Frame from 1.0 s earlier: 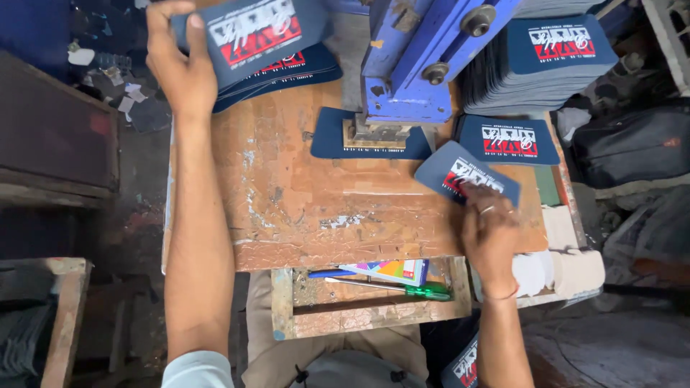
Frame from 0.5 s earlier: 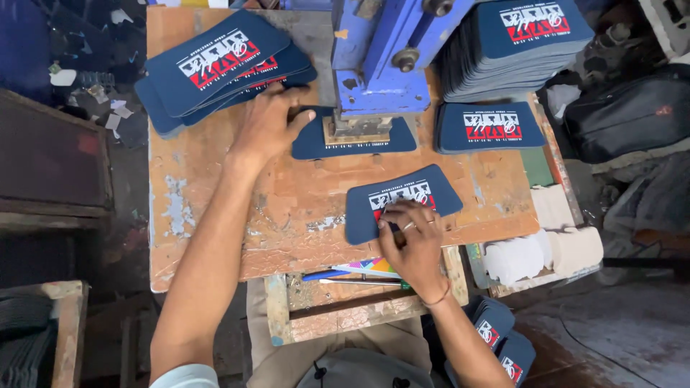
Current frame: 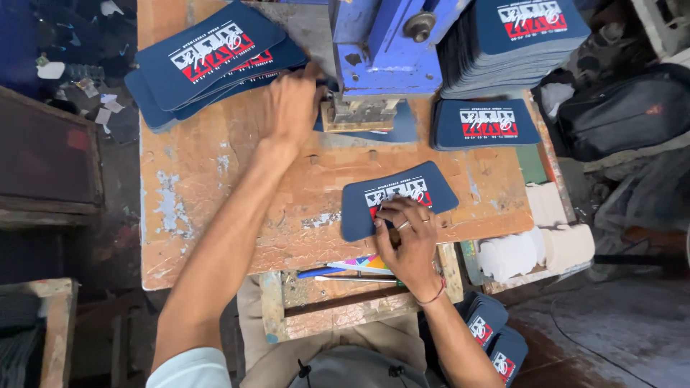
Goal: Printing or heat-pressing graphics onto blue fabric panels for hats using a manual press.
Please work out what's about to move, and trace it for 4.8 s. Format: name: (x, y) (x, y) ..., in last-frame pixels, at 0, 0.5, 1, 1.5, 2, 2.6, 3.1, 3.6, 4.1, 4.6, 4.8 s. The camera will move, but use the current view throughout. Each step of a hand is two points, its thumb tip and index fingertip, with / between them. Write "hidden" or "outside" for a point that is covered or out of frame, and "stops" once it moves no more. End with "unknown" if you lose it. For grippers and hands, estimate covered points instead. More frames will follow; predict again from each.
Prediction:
navy printed fabric panel: (364, 122) (254, 61) (221, 57) (219, 58) (220, 60) (220, 59) (221, 61) (221, 61) (221, 59) (215, 62) (215, 62)
navy printed fabric panel: (398, 199) (395, 202) (395, 205) (397, 203) (397, 204) (398, 203) (395, 205) (396, 205) (397, 204) (401, 206) (420, 210)
left hand: (318, 94)/(315, 82) (205, 40)/(202, 33) (159, 40)/(157, 36) (160, 42)/(159, 40) (157, 42)/(157, 42) (159, 42)/(158, 41) (160, 45)/(160, 45) (161, 46)/(164, 45) (159, 43)/(160, 41) (143, 45)/(128, 22) (265, 130)/(265, 135)
right hand: (380, 221)/(380, 215) (378, 225)/(378, 218) (377, 224)/(376, 218) (378, 223)/(377, 217) (378, 223)/(378, 218) (379, 223)/(379, 218) (378, 224)/(377, 219) (379, 223)/(377, 219) (381, 222)/(380, 218) (387, 221)/(388, 219) (404, 215)/(407, 217)

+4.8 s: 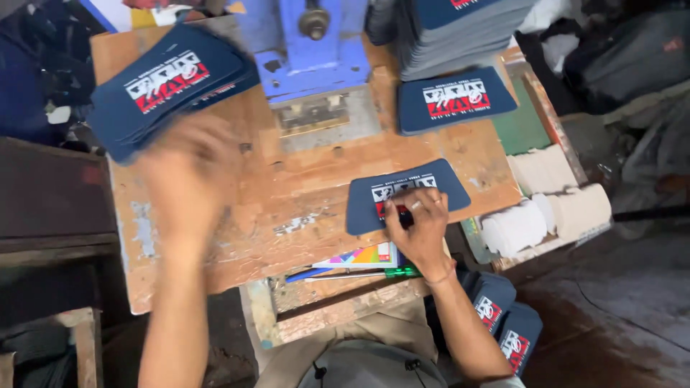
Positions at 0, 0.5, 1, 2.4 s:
navy printed fabric panel: (405, 195) (415, 190) (417, 188) (410, 201)
left hand: (224, 137)/(225, 142) (344, 157)/(336, 153) (339, 156)/(334, 150) (348, 182)/(344, 150)

